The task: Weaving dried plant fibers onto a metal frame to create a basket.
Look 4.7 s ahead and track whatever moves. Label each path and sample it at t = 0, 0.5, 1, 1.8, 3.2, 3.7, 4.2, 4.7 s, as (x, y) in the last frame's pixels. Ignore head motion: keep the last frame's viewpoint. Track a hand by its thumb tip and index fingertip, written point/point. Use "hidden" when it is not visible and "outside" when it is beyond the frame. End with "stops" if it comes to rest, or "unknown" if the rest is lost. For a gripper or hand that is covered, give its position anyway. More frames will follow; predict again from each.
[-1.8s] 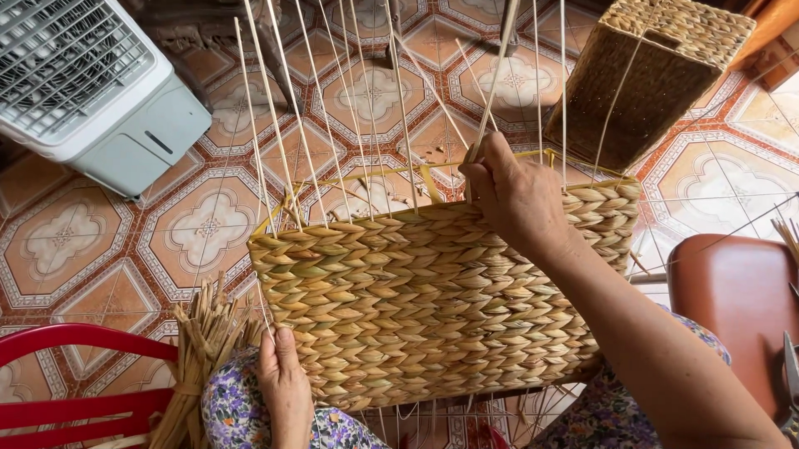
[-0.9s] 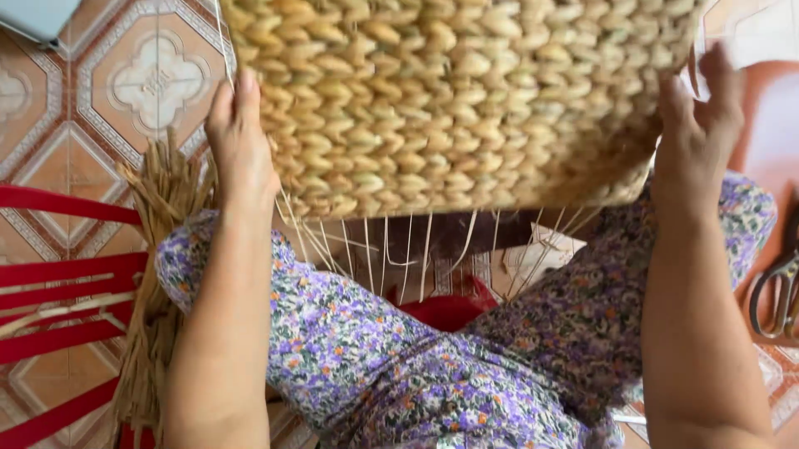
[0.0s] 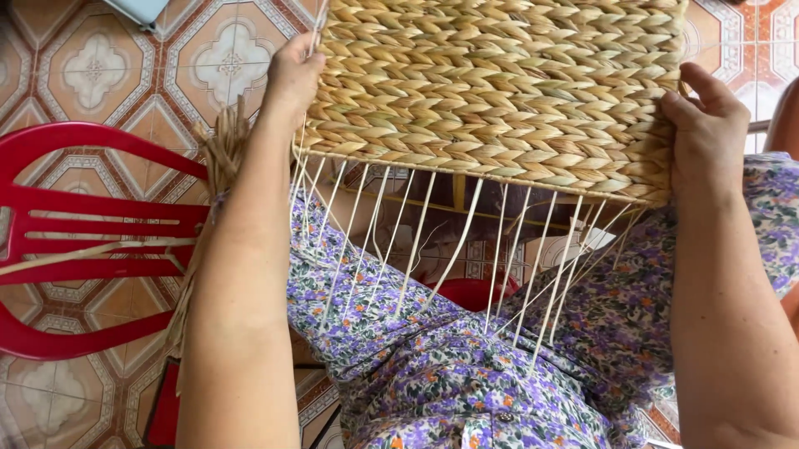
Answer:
yellow metal basket frame with woven panel: (487, 100) (501, 85) (504, 95) outside (536, 123) (537, 147) (531, 177) (506, 178)
left hand: (324, 54)/(322, 35) (343, 112)/(349, 102) (435, 121)/(439, 125) outside outside (354, 261)/(348, 236) (345, 228)/(343, 213) (331, 217)/(321, 202)
right hand: (673, 92)/(692, 63) (663, 94)/(676, 71) (651, 120)/(671, 94) (599, 70)/outside (786, 158)/(751, 163) (795, 206)/(769, 193) (730, 237)/(755, 239) (512, 380)/(501, 343)

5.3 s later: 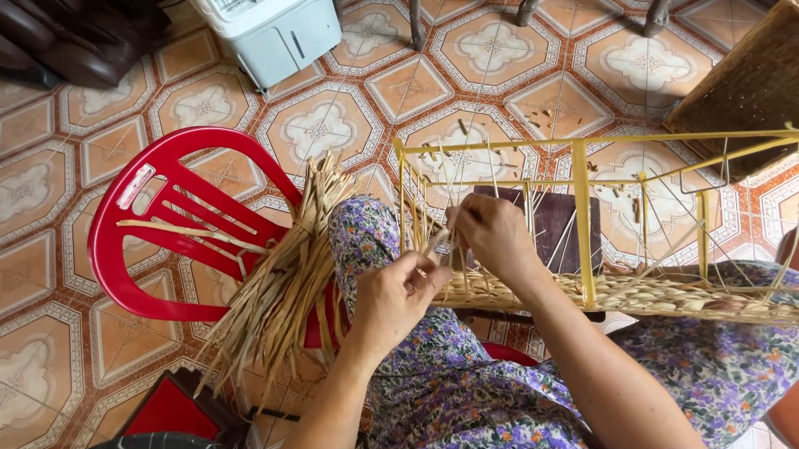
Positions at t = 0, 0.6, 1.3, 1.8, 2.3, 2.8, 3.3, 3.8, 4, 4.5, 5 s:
left hand: (442, 271)/(431, 271) (452, 294)/(456, 288) (456, 293)/(447, 278) (458, 281)/(449, 265) (453, 282)/(449, 281) (444, 273)/(442, 270) (467, 288)/(460, 287) (484, 302)/(480, 292) (492, 314)/(491, 306) (485, 282)/(482, 280) (480, 297)/(480, 291)
right hand: (452, 214)/(458, 230) (475, 294)/(475, 300) (466, 219)/(467, 233) (452, 189)/(453, 204) (452, 204)/(455, 221) (474, 262)/(493, 245) (483, 254)/(481, 232) (497, 253)/(503, 234) (504, 251)/(502, 229) (500, 245)/(505, 232) (482, 282)/(489, 271)

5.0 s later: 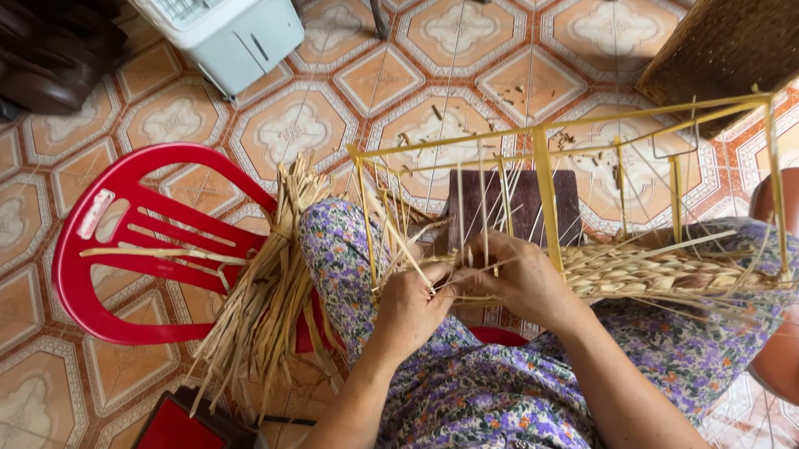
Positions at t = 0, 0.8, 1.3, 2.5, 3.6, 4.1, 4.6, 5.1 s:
yellow metal basket frame with woven panel: (556, 224) (560, 217) (557, 224) (544, 221) (548, 223) (541, 229) stops
left hand: (461, 287)/(461, 281) (460, 273)/(452, 246) (474, 284)/(461, 266) (482, 289)/(471, 281) (510, 296)/(501, 283) (495, 281)/(492, 279) (507, 301)/(494, 284) (518, 317)/(513, 299)
right hand: (461, 272)/(467, 260) (456, 230)/(460, 241) (456, 215)/(455, 226) (500, 250)/(503, 256) (503, 220)/(512, 231) (553, 245)/(571, 240) (516, 233)/(521, 237) (511, 291)/(513, 298)

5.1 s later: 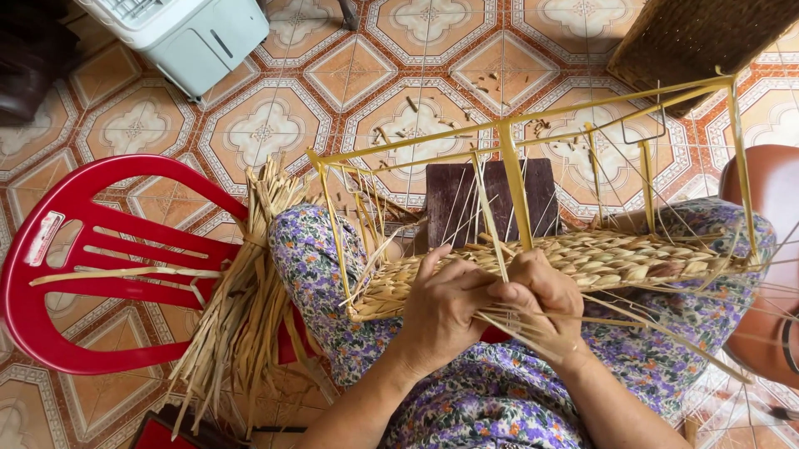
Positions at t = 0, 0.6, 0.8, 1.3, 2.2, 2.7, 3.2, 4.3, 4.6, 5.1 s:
yellow metal basket frame with woven panel: (524, 218) (519, 214) (518, 215) (491, 213) (509, 210) (515, 221) (514, 225) (516, 229) (511, 230) (504, 220)
left hand: (509, 313)/(503, 294) (452, 263)/(460, 271) (406, 248)/(422, 251) (309, 266)/(326, 234) (510, 297)/(520, 260) (522, 313)/(528, 282) (564, 294)/(563, 272) (558, 277)/(533, 266) (549, 264)/(524, 264) (575, 283)/(552, 259)
right hand: (499, 288)/(502, 294) (544, 263)/(529, 274) (479, 295)/(466, 245) (381, 300)/(375, 295) (585, 320)/(582, 286) (530, 216)/(533, 216) (570, 260)/(553, 263) (572, 213)/(569, 198) (567, 240)/(590, 211) (600, 234)/(588, 221)

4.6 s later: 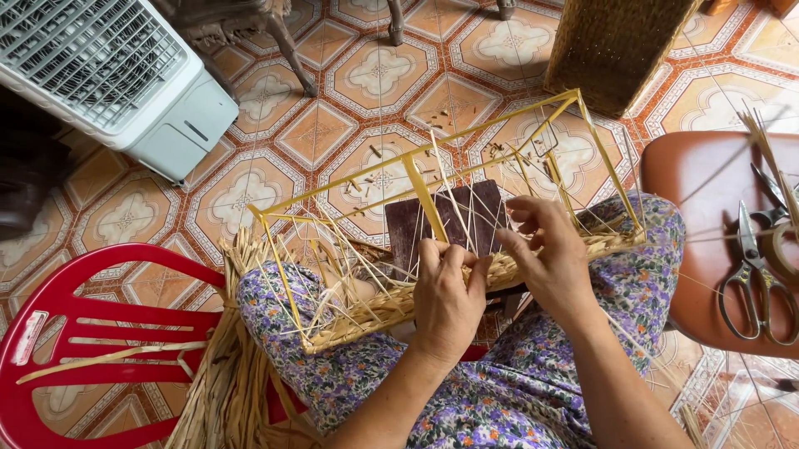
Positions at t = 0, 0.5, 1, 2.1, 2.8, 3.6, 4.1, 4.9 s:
left hand: (490, 259)/(469, 264) (510, 269)/(485, 253) (499, 250)/(492, 254) (516, 281)/(510, 273) (509, 279)/(494, 270) (512, 279)/(496, 273) (533, 281)/(511, 281) (529, 279)/(515, 268)
right hand: (497, 234)/(509, 204) (519, 222)/(508, 213) (541, 251)/(529, 243) (516, 239)/(513, 237) (480, 205)/(485, 213) (504, 201)/(503, 195) (493, 199)/(491, 198) (535, 234)/(541, 224)

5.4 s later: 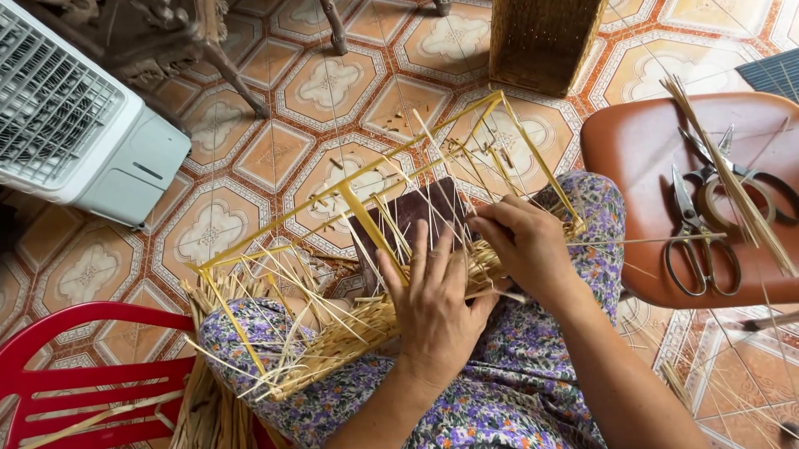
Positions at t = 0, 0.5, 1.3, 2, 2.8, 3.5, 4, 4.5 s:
yellow metal basket frame with woven panel: (393, 256) (387, 257) (383, 270) (383, 270) (386, 267) (381, 269) (378, 263) (360, 227)
left hand: (497, 281)/(463, 255) (498, 253)/(501, 255) (528, 272)/(516, 271) (520, 275)/(509, 262) (513, 249)/(518, 258) (505, 249)/(512, 250) (509, 296)/(492, 256) (333, 208)/(332, 189)
right hand: (477, 227)/(479, 218) (518, 229)/(521, 214) (522, 259)/(512, 253) (483, 193)/(479, 195) (539, 213)/(538, 199) (579, 238)/(567, 230) (551, 219)/(551, 211) (586, 239)/(570, 224)

